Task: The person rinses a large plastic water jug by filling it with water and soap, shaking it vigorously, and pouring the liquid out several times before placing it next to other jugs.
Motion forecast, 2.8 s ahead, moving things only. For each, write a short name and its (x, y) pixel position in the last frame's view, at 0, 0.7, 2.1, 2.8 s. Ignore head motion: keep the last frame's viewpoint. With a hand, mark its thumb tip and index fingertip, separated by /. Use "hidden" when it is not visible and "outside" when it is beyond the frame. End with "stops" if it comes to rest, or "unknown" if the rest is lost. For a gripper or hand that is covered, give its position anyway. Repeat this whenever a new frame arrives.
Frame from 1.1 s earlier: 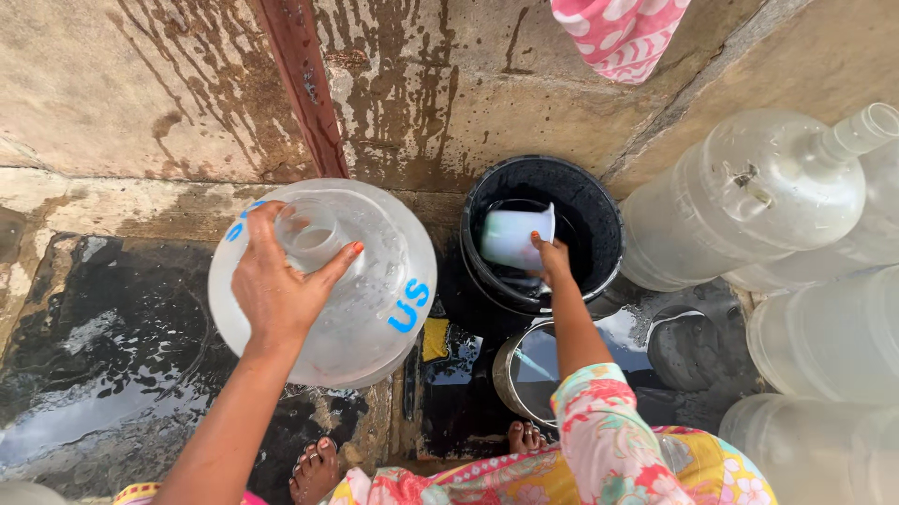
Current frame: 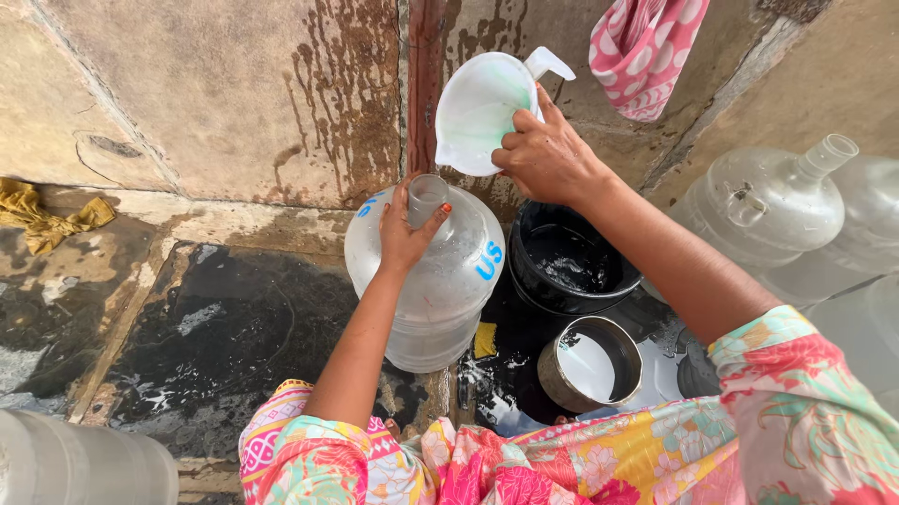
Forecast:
clear water jug with blue lettering: (426, 274) (424, 276) (424, 273) (483, 204)
white plastic mug: (487, 112) (479, 120) (571, 263) (571, 263)
left hand: (450, 209)/(419, 175) (450, 209)/(425, 182) (332, 267)/(339, 275) (366, 298)/(392, 285)
right hand: (509, 171)/(513, 165) (500, 180)/(509, 172) (515, 242)/(538, 209) (520, 37)/outside

